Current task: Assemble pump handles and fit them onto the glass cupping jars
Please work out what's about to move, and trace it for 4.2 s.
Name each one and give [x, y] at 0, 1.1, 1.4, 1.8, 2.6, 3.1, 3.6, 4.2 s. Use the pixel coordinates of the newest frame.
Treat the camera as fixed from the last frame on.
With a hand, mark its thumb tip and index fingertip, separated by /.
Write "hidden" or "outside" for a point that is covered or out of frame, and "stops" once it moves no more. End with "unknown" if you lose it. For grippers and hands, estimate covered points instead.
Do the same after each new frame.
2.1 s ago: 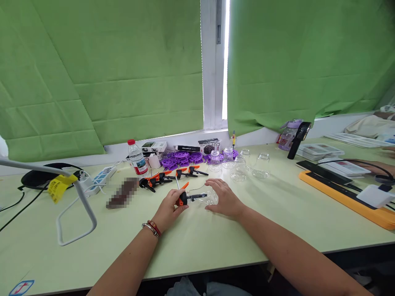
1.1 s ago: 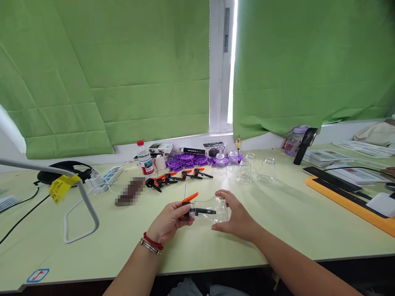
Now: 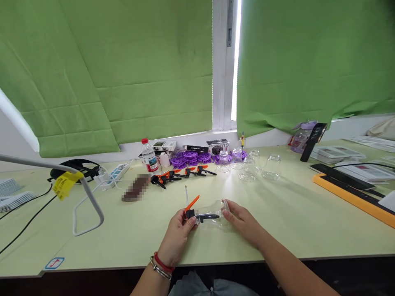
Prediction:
left hand: [199, 215]/[197, 213] [194, 214]/[195, 211] [193, 215]/[194, 212] [192, 214]/[193, 212] stops
right hand: [223, 212]/[219, 203] [224, 218]/[221, 197] [225, 208]/[222, 215] [224, 220]/[221, 200] [222, 224]/[219, 198] [226, 209]/[217, 204] [222, 217]/[217, 204] [221, 224]/[219, 198]

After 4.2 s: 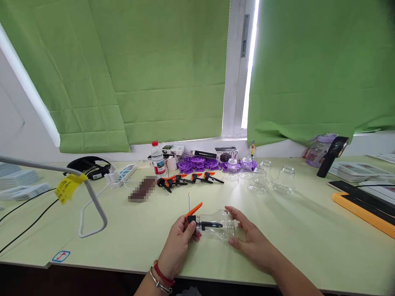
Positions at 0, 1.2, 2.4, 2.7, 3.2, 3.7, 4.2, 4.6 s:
right hand: [229, 237]/[227, 208] [228, 237]/[228, 206] [231, 224]/[222, 215] [228, 240]/[225, 210] [229, 232]/[229, 205] [228, 229]/[223, 214] [229, 223]/[223, 213] [230, 219]/[221, 214]

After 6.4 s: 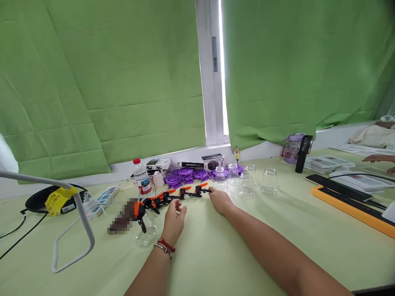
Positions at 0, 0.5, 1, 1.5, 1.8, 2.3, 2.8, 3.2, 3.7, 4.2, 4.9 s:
black and orange pump handle: [201, 190] [197, 207] [185, 209] [182, 207] [181, 207] [186, 210] [185, 209] [193, 213] [194, 216] [189, 215] [191, 218]
clear glass cupping jar: [246, 187] [246, 187] [249, 188] [228, 192] [222, 196] [218, 205] [218, 204] [215, 209] [215, 212] [209, 215] [212, 218]
left hand: [186, 206]/[182, 202] [186, 201]/[188, 207] [186, 202]/[184, 206] [180, 200]/[182, 204] [181, 200]/[181, 205] [187, 203]/[185, 207] [186, 203]/[184, 207] [193, 206]/[193, 210] [194, 207]/[193, 212] [186, 201]/[189, 215] [188, 203]/[190, 213]
right hand: [214, 200]/[211, 201] [210, 213]/[203, 210] [240, 190]/[255, 181] [231, 204]/[230, 184] [229, 206]/[225, 187] [225, 211]/[221, 195] [225, 211]/[221, 195] [221, 217]/[217, 198] [222, 224]/[216, 200] [215, 230]/[209, 203] [218, 197]/[213, 213]

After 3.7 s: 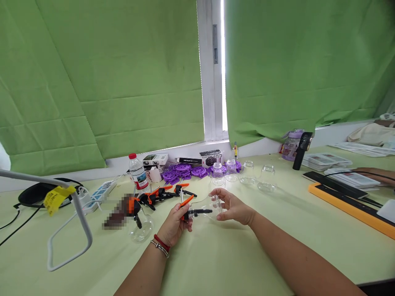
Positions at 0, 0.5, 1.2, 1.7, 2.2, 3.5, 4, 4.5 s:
clear glass cupping jar: [211, 209] [205, 211] [208, 214] [203, 208] [205, 213] stops
left hand: [191, 203]/[189, 208] [182, 197]/[185, 210] [185, 199]/[186, 209] [182, 198]/[183, 207] [183, 198]/[184, 210] [181, 200]/[180, 211] [181, 199]/[180, 211] [177, 199]/[177, 211]
right hand: [218, 221]/[213, 196] [211, 226]/[206, 200] [215, 194]/[209, 209] [211, 216]/[207, 193] [210, 209]/[210, 212] [211, 210]/[212, 206] [210, 207]/[214, 212] [210, 226]/[209, 204]

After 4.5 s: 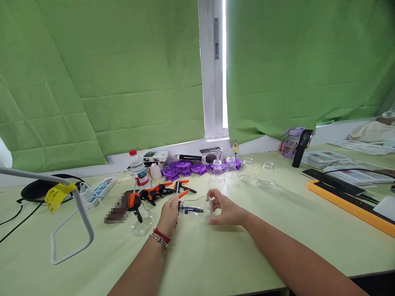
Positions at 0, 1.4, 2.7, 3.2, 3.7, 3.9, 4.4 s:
clear glass cupping jar: [203, 209] [202, 202] [202, 201] [207, 208] [201, 200] stops
right hand: [209, 220]/[209, 200] [211, 194]/[205, 190] [208, 210]/[206, 189] [215, 190]/[211, 213] [211, 208]/[207, 184] [212, 201]/[206, 192] [212, 192]/[205, 196]

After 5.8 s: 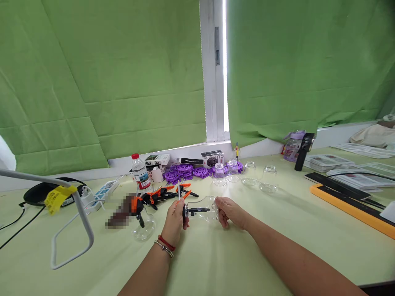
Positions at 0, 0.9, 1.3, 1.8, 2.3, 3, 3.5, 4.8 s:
black and orange pump handle: [188, 210] [187, 209] [187, 209] [184, 208] [186, 209] [183, 208] [173, 198] [161, 196]
clear glass cupping jar: [208, 209] [207, 209] [207, 207] [203, 206] [205, 207] [203, 209] [189, 214] [165, 212]
black and orange pump handle: [183, 190] [183, 190] [183, 190] [183, 190] [183, 190] [183, 190] [183, 190] [200, 205]
left hand: [184, 198]/[185, 209] [183, 198]/[184, 209] [182, 197]/[183, 208] [180, 197]/[182, 209] [181, 197]/[183, 210] [179, 197]/[180, 208] [180, 199]/[173, 193] [194, 206]/[189, 198]
right hand: [215, 196]/[214, 211] [213, 202]/[208, 196] [213, 207]/[207, 198] [212, 212]/[206, 191] [211, 217]/[207, 192] [209, 221]/[206, 199] [193, 231]/[192, 204] [218, 209]/[214, 215]

